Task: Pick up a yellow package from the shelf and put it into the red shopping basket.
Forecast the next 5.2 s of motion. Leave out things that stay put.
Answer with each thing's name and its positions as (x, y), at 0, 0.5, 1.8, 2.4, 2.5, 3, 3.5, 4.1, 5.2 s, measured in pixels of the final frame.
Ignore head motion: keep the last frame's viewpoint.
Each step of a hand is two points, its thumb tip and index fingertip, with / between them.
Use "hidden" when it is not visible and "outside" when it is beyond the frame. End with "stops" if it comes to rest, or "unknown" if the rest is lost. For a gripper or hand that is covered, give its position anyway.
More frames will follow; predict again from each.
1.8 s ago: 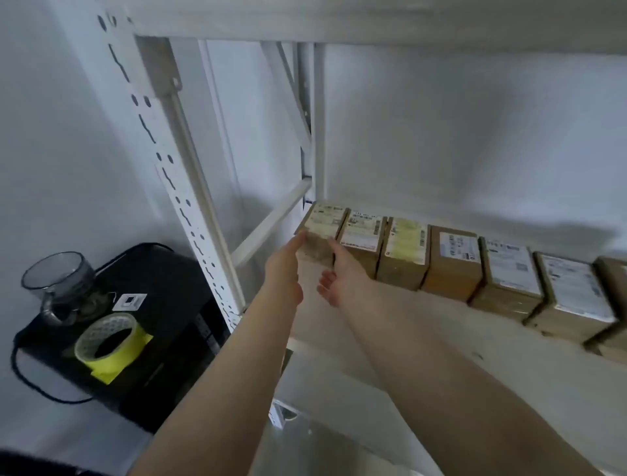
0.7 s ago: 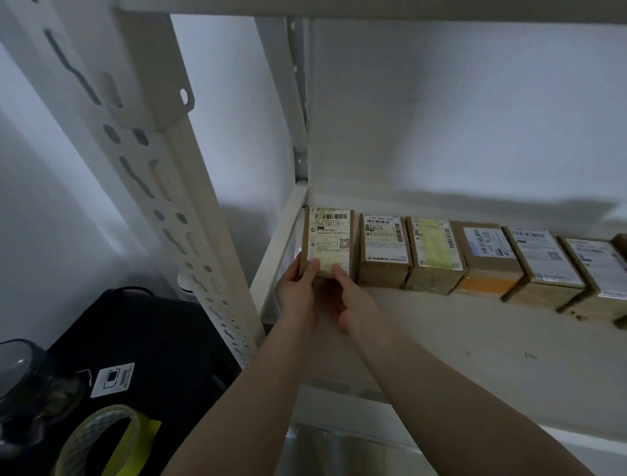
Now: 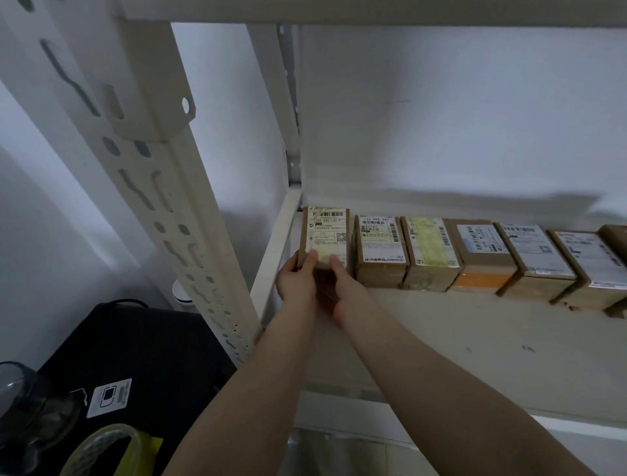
left hand: (316, 256)/(313, 251) (320, 240)/(310, 246) (381, 263)/(370, 276) (378, 272)/(373, 275) (378, 272)/(373, 275) (381, 255)/(372, 271) (373, 244)/(361, 271) (420, 247)/(417, 280) (436, 284)/(424, 281)
right hand: (322, 258)/(318, 268) (323, 241)/(321, 262) (381, 265)/(380, 284) (382, 275)/(382, 285) (383, 276)/(383, 285) (384, 255)/(377, 282) (382, 246)/(372, 277) (438, 251)/(427, 279) (442, 283)/(430, 290)

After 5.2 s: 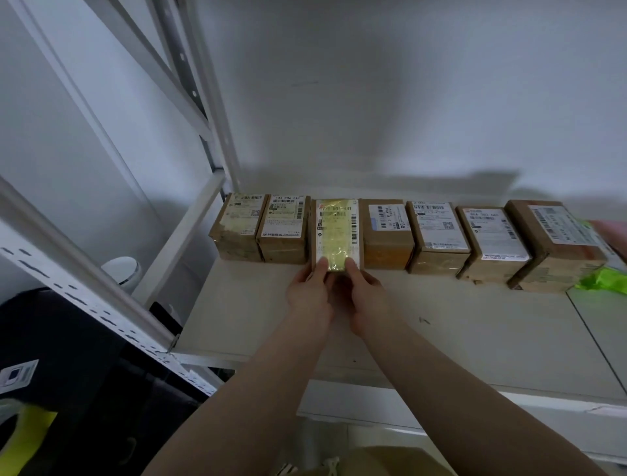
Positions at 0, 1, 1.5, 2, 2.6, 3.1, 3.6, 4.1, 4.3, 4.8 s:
yellow-taped package: (337, 235) outside outside hidden hidden outside outside outside outside outside
left hand: (328, 261)/(324, 260) outside/(571, 419) outside unknown
right hand: (344, 262)/(338, 269) outside/(607, 455) unknown

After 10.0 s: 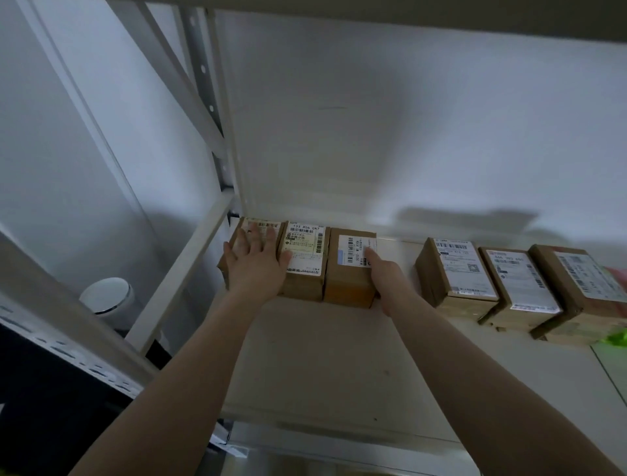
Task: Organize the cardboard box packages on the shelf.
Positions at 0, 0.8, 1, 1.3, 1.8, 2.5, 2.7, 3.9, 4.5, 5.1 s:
cardboard box with orange tape: (352, 265) (370, 267) stops
cardboard box with white QR-code label: (457, 276) (457, 276) (457, 276) (447, 274) (439, 263) (466, 245) (470, 250) (428, 273) (445, 275) (445, 275)
left hand: (288, 247)/(270, 224) (374, 237)/(353, 211) (475, 275)/(454, 247) (465, 270)/(444, 279) (456, 289)/(439, 271) (483, 269)/(443, 224) (480, 272)/(445, 224) (410, 272)/(387, 251) (444, 257)/(421, 233) (461, 274)/(446, 249)
right hand: (369, 247)/(363, 263) (415, 286)/(413, 305) (467, 301)/(450, 324) (483, 291)/(464, 301) (484, 296)/(459, 293) (496, 283)/(474, 266) (496, 284)/(471, 269) (449, 269)/(431, 288) (488, 302)/(469, 318) (540, 305)/(512, 322)

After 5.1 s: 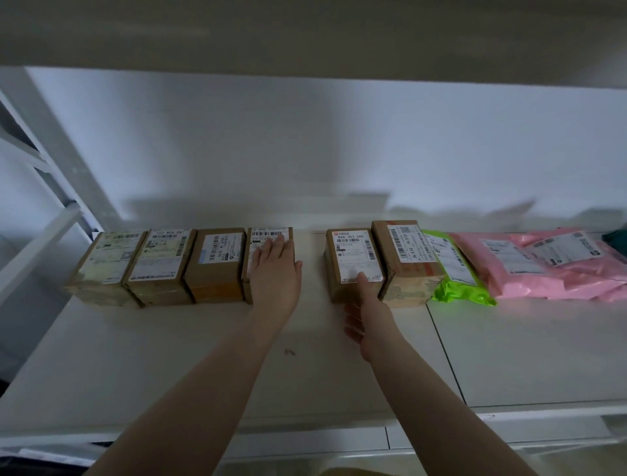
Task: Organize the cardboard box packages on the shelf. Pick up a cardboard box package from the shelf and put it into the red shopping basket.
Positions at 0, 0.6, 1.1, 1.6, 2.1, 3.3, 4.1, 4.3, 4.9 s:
cardboard box with red-logo white label: (354, 263) (354, 259) (330, 250) (326, 242) (321, 238) (318, 261) stops
larger cardboard box with red tape: (407, 260) (407, 260) (407, 260) (407, 260) (407, 260) (407, 260) (407, 253) (400, 249) (530, 460)
left hand: (297, 257)/(287, 236) (356, 269)/(346, 260) (330, 276)/(313, 247) (319, 276)/(298, 239) (313, 271)/(294, 235) (300, 263)/(276, 246) (409, 263)/(396, 260) (400, 260)/(388, 250) (484, 435)/(510, 395)
right hand: (358, 275)/(349, 295) (359, 273)/(346, 286) (348, 272)/(349, 271) (344, 269)/(342, 247) (336, 265)/(339, 245) (341, 251)/(331, 267) (429, 282)/(414, 303) (440, 281)/(423, 301) outside/(560, 453)

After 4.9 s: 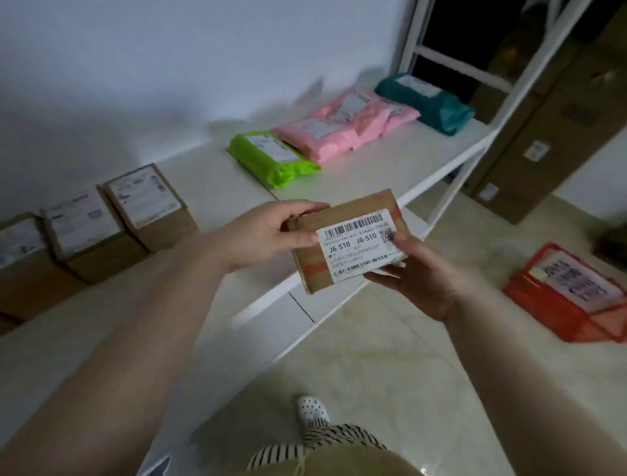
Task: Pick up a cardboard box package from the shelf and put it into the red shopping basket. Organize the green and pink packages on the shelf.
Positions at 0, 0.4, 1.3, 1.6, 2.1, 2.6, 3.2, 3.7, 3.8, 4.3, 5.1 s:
larger cardboard box with red tape: (350, 240) (545, 350) outside outside outside outside (566, 293) (561, 291) (561, 292) (598, 267) hidden
left hand: (318, 242)/(328, 211) (529, 334)/(504, 320) outside outside outside outside (569, 293)/(556, 298) (571, 287)/(548, 296) (567, 289)/(549, 296) (583, 260)/(575, 267) (614, 184)/(616, 183)
right hand: (389, 239)/(370, 230) (587, 378)/(563, 364) outside outside outside outside (566, 293)/(563, 298) (560, 293)/(558, 296) (560, 293)/(559, 297) (602, 268)/(596, 274) (624, 167)/(616, 172)

